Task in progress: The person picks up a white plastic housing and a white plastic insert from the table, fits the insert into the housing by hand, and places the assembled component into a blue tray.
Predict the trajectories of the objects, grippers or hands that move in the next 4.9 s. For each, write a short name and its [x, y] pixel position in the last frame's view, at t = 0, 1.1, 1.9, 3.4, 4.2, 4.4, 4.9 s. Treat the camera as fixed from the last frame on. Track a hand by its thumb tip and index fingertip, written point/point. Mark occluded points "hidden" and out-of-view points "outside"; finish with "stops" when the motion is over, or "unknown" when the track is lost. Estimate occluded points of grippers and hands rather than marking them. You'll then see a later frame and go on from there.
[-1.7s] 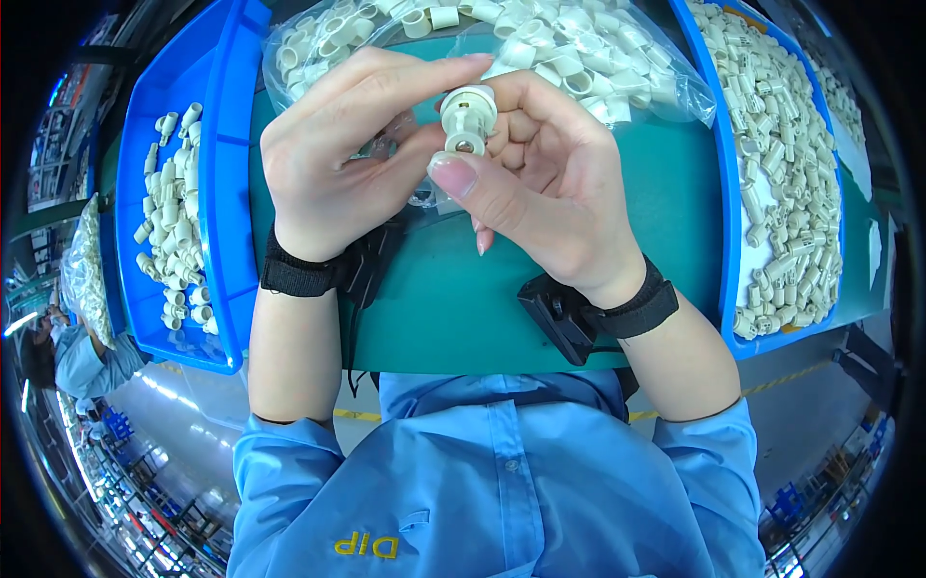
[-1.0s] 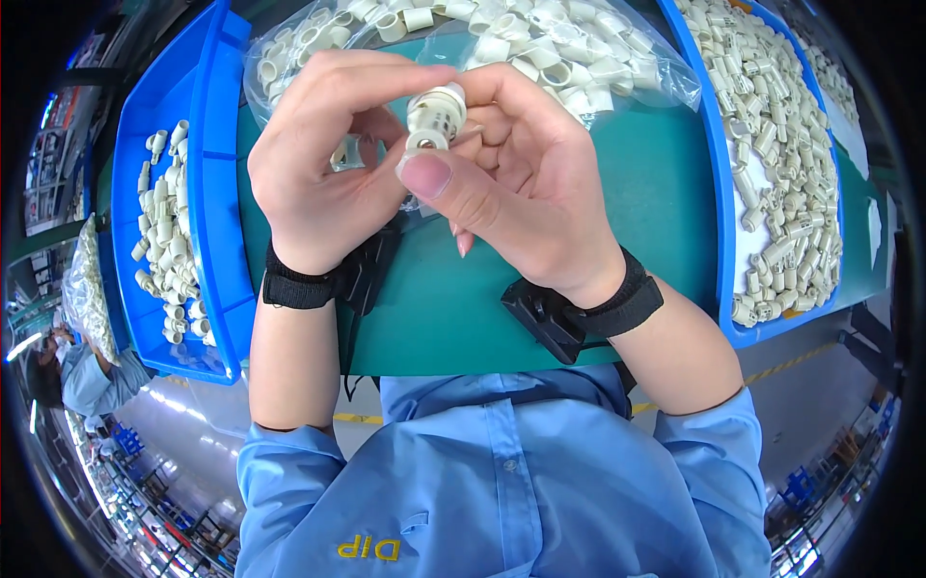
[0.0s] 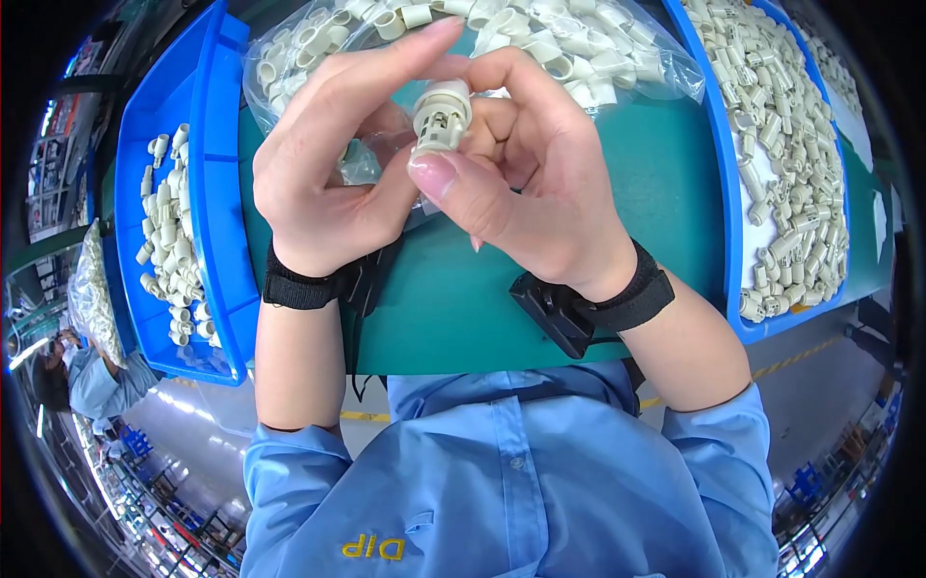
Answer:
white plastic housing sleeve: [444, 97] [423, 101] [439, 96] hidden hidden hidden hidden
white plastic socket insert: [440, 127] [416, 128] [492, 86] hidden hidden hidden hidden
white plastic housing sleeve: hidden hidden hidden [338, 149] [334, 119] [333, 110] [341, 184]
white plastic socket insert: hidden hidden hidden [758, 188] [439, 116] [464, 118] [472, 128]
left hand: [452, 133]/[416, 21] [442, 120]/[451, 56] [443, 120]/[435, 54] [330, 158]/[343, 136] [344, 102]/[348, 95] [340, 110]/[348, 106] [346, 199]/[361, 164]
right hand: [424, 178]/[438, 105] [414, 172]/[424, 107] [550, 53]/[433, 151] [745, 207]/[772, 164] [438, 139]/[430, 105] [454, 133]/[455, 107] [455, 143]/[464, 124]

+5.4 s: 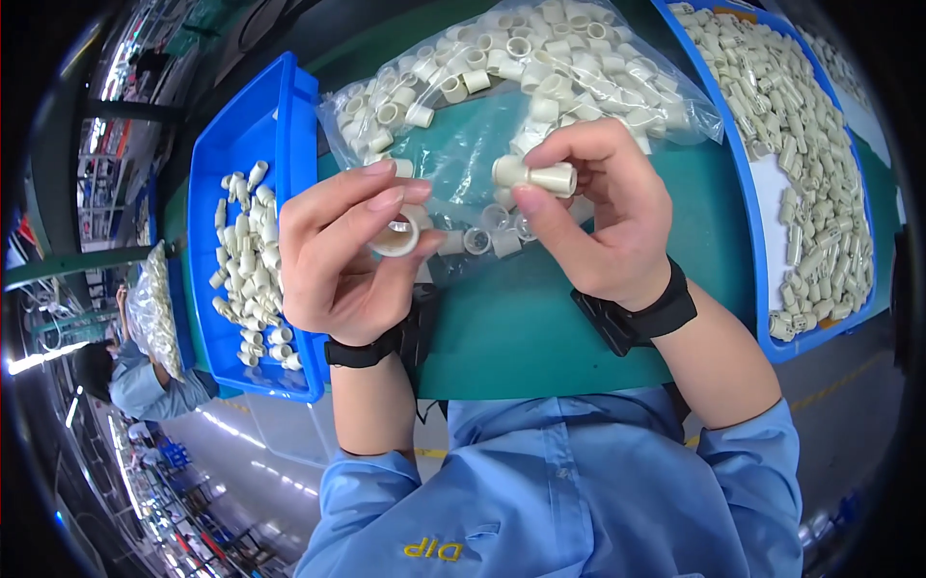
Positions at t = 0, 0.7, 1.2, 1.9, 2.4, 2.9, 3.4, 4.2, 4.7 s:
white plastic housing sleeve: [394, 233] [485, 195] [486, 197] [489, 193] [490, 199] [496, 204] [493, 209] [489, 224] hidden
white plastic socket insert: [534, 176] [522, 229] [504, 231] [510, 214] [509, 219] [510, 222] [506, 212] [519, 229] hidden
left hand: [439, 217]/[403, 192] [486, 211]/[475, 158] [488, 202]/[478, 150] [486, 200]/[490, 144] [488, 213]/[492, 155] [489, 207]/[501, 171] [489, 207]/[509, 174] [498, 220]/[509, 185] [232, 269]/[198, 241]
right hand: [520, 199]/[531, 163] [520, 252]/[521, 204] [506, 241]/[500, 211] [514, 237]/[512, 194] [510, 248]/[515, 188] [531, 227]/[466, 198] [503, 223]/[478, 221] [527, 240]/[464, 223] [784, 245]/[774, 221]

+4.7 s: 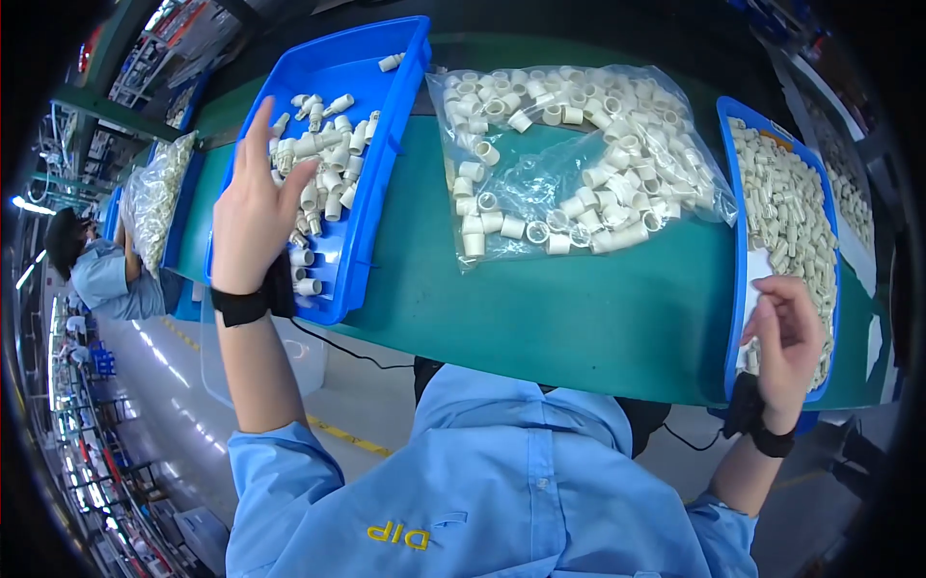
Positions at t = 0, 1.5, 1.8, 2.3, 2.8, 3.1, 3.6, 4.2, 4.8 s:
white plastic housing sleeve: hidden [494, 137] [592, 160] [579, 152] [574, 149] [576, 158] [586, 160] [590, 165] [577, 148]
white plastic socket insert: hidden [680, 222] [639, 143] [621, 178] [607, 174] [596, 178] [602, 177] [613, 177] [607, 182]
left hand: [314, 163]/[296, 123] [534, 118]/[518, 111] [581, 171]/[588, 126] [576, 164]/[579, 129] [566, 168]/[581, 128] [570, 167]/[595, 129] [586, 176]/[582, 141] [595, 170]/[615, 133] [573, 165]/[590, 128]
right hand: [759, 302]/[755, 284] [673, 236]/[686, 205] [630, 165]/[638, 129] [605, 196]/[632, 163] [595, 198]/[627, 169] [581, 200]/[604, 178] [582, 197]/[619, 183] [590, 188]/[622, 192] [585, 205]/[623, 185]

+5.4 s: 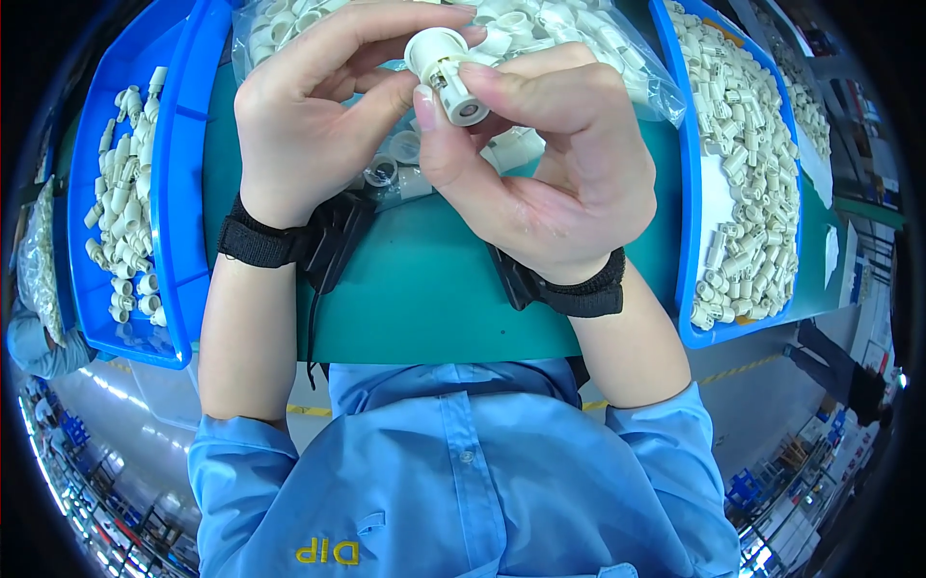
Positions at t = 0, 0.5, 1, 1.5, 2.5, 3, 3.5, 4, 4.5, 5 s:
white plastic housing sleeve: [433, 52] [435, 61] [436, 65] [435, 71] [427, 87] [400, 85] hidden hidden hidden hidden
white plastic socket insert: [453, 88] [457, 84] [450, 86] [450, 99] [442, 83] [425, 83] hidden hidden hidden hidden
white plastic housing sleeve: hidden hidden hidden hidden hidden hidden hidden hidden [363, 24] [407, 84]
white plastic socket insert: hidden hidden hidden hidden hidden hidden hidden hidden [497, 31] [469, 87]
left hand: [443, 62]/[449, 3] [427, 81]/[451, 13] [420, 83]/[440, 15] [419, 90]/[445, 23] [431, 104]/[461, 54] [400, 89]/[441, 41] [104, 233]/[83, 195] [315, 81]/[326, 59] [375, 41]/outside [429, 108]/[437, 45]
right hand: [423, 114]/[456, 76] [430, 117]/[473, 73] [422, 110]/[464, 85] [412, 144]/[467, 63] [460, 67]/[395, 93] [432, 80]/[388, 69] [707, 226]/[716, 222] [716, 239]/[723, 218] [528, 74]/[546, 4] [482, 103]/[524, 40]

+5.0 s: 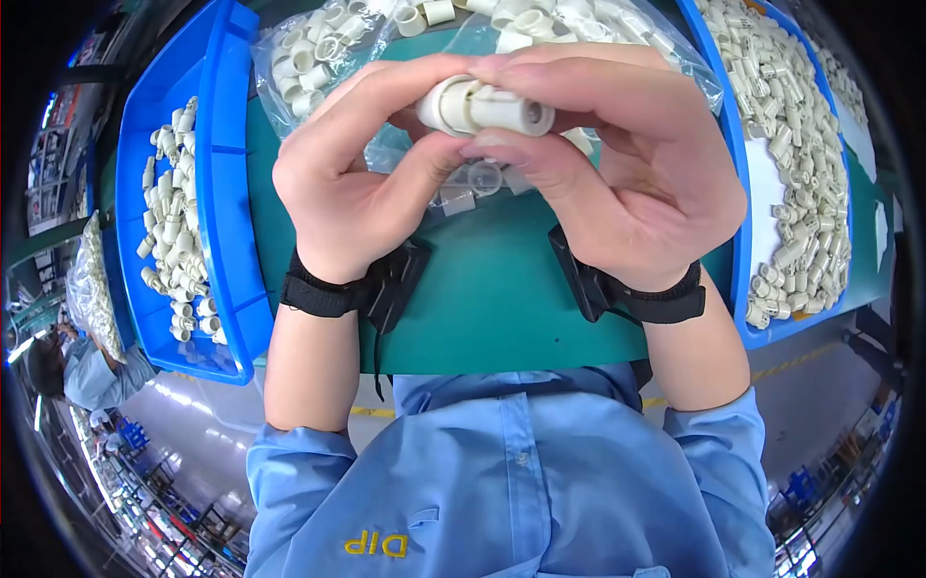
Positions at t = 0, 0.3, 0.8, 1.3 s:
white plastic housing sleeve: [440, 105] [430, 106] [442, 108] [446, 127]
white plastic socket insert: [498, 110] [498, 139] [479, 155] [464, 174]
left hand: [466, 127]/[462, 63] [442, 126]/[459, 71] [461, 137]/[419, 60] [478, 168]/[444, 68]
right hand: [515, 123]/[546, 55] [488, 170]/[492, 136] [472, 210]/[479, 177] [467, 225]/[464, 178]

